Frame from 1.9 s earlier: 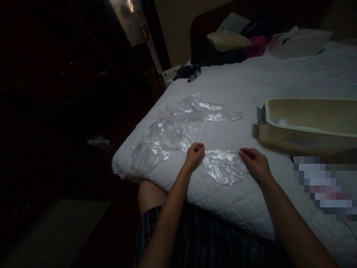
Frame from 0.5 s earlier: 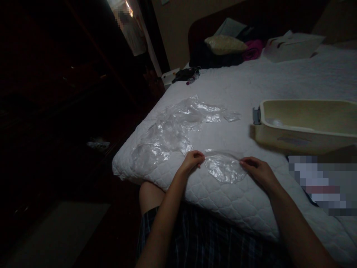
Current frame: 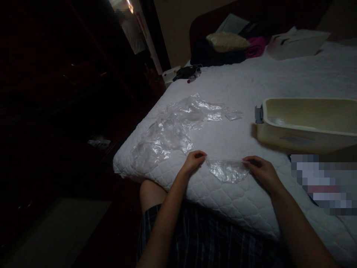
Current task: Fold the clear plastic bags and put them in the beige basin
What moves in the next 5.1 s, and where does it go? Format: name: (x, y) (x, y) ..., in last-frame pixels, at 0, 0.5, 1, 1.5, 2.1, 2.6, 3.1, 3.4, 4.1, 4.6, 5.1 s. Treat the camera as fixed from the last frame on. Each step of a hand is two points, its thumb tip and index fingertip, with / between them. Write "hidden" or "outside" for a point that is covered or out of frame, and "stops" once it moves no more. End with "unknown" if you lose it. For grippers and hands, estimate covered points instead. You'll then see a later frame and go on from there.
clear plastic bag: (226, 169) (226, 169) (219, 169) (219, 167) (223, 169) (226, 169) (226, 169) (225, 170) (224, 165) (225, 164) (227, 168)
left hand: (207, 158)/(206, 156) (206, 159)/(206, 157) (205, 158)/(206, 157) (204, 160)/(207, 155) (208, 171)/(211, 168) (208, 171)/(212, 168) (212, 163)/(212, 155) (213, 169)/(214, 157) (214, 164)/(212, 158) (219, 166)/(212, 156) (213, 165)/(211, 167)
right hand: (242, 162)/(243, 160) (246, 164)/(245, 159) (221, 181)/(222, 165) (221, 185)/(221, 167) (236, 173)/(231, 163) (242, 168)/(247, 159) (239, 165)/(240, 156) (239, 169)/(235, 161) (236, 164)/(237, 165) (237, 163)/(235, 163) (244, 175)/(238, 172)

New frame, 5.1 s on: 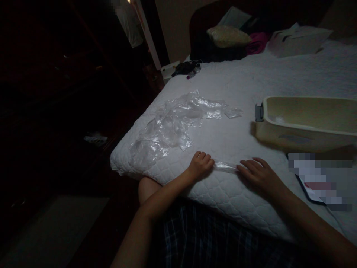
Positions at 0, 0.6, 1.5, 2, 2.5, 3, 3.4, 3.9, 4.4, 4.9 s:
clear plastic bag: (225, 166) (221, 168) (219, 163) (220, 160) (221, 171) (219, 168) (219, 166) (222, 159) stops
left hand: (212, 163)/(210, 165) (208, 163)/(206, 165) (208, 177)/(211, 164) (208, 177)/(211, 166) (209, 179)/(215, 174) (214, 172)/(217, 166) (215, 170)/(216, 166) (217, 165)/(215, 166) stops
right hand: (242, 173)/(237, 171) (209, 183)/(211, 165) (232, 160)/(229, 152) (230, 163)/(228, 158) (231, 167)/(222, 160) (229, 173)/(221, 166) (226, 174)/(221, 166) (225, 167)/(227, 168) (225, 166)/(232, 162) (226, 166)/(231, 166)

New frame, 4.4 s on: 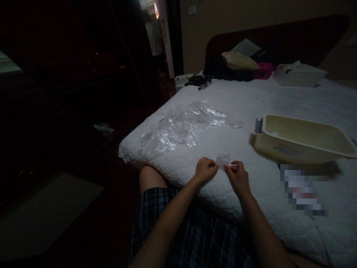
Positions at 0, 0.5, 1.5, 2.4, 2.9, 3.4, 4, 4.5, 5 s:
clear plastic bag: (223, 160) (223, 160) (221, 161) (221, 162) (222, 161) (222, 161) (223, 160) (222, 166) (228, 167)
left hand: (218, 165)/(216, 167) (218, 163)/(216, 167) (216, 164)/(215, 167) (217, 164)/(215, 163) (218, 165)/(216, 165) (217, 166)/(220, 163) (216, 167)/(221, 162) (219, 167)/(220, 166) (226, 165)/(222, 165)
right hand: (225, 166)/(231, 164) (225, 166)/(230, 167) (224, 167)/(225, 167) (224, 167)/(223, 165) (227, 169)/(226, 164) (223, 172)/(219, 164) (224, 170)/(220, 163) (229, 170)/(225, 164) (239, 164)/(235, 163)

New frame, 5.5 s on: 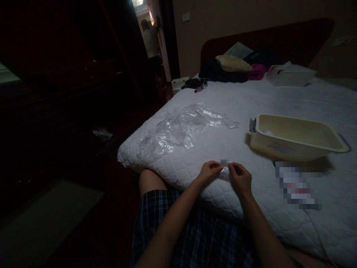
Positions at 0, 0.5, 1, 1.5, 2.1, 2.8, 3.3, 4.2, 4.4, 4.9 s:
clear plastic bag: (225, 168) (227, 168) (231, 168) (296, 118) (265, 132) (255, 138) (265, 129) stops
clear plastic bag: hidden hidden hidden hidden hidden hidden hidden hidden (172, 131) (200, 140)
left hand: (224, 167)/(221, 167) (226, 168)/(223, 169) (227, 168)/(225, 170) (215, 154)/(215, 149) (215, 155)/(215, 151) (215, 156)/(215, 151) (216, 155)/(215, 150) (182, 137)/(182, 131) (177, 135)/(178, 133) (185, 125)/(193, 131)
right hand: (228, 165)/(229, 164) (231, 164)/(232, 161) (233, 163)/(232, 163) (297, 116)/(303, 117) (267, 132)/(268, 129) (256, 143)/(253, 140) (263, 125)/(257, 125) (222, 155)/(221, 150) (222, 155)/(221, 150) (219, 149)/(217, 148)

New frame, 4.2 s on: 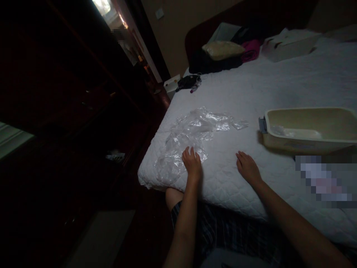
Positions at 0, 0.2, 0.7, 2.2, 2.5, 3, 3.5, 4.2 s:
clear plastic bag: hidden (182, 148) (206, 157) (233, 171) (237, 175) (245, 171) (238, 163) (236, 162)
left hand: (195, 154)/(193, 148) (189, 152)/(189, 149) (196, 148)/(207, 153) (218, 174)/(222, 172) (223, 178)/(223, 179) (231, 183)/(231, 185) (221, 171)/(221, 178) (226, 166)/(225, 155)
right hand: (238, 161)/(235, 155) (238, 161)/(235, 155) (234, 158)/(232, 155) (251, 167)/(251, 160) (244, 180)/(246, 163) (252, 157)/(251, 159) (241, 153)/(244, 155) (232, 165)/(233, 150)

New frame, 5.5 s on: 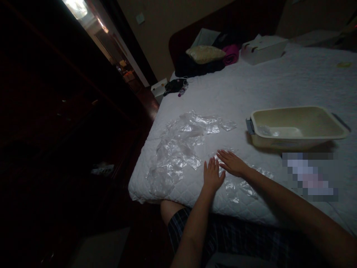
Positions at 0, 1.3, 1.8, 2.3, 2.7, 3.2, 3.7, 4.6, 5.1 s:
clear plastic bag: (239, 180) (239, 180) (239, 180) (239, 180) (235, 173) (235, 173) (237, 174) (235, 169) (233, 169)
left hand: (224, 172)/(218, 160) (224, 185)/(220, 169) (224, 187)/(222, 172) (220, 193)/(218, 177) (210, 194)/(214, 184) (214, 186)/(216, 178) (217, 181)/(217, 176) (216, 177)/(215, 170) (219, 175)/(217, 168)
right hand: (220, 165)/(215, 155) (224, 166)/(218, 158) (225, 162)/(222, 151) (230, 176)/(223, 172) (223, 192)/(215, 189) (222, 190)/(217, 189) (221, 183)/(217, 181) (223, 171)/(221, 166) (226, 172)/(222, 170)

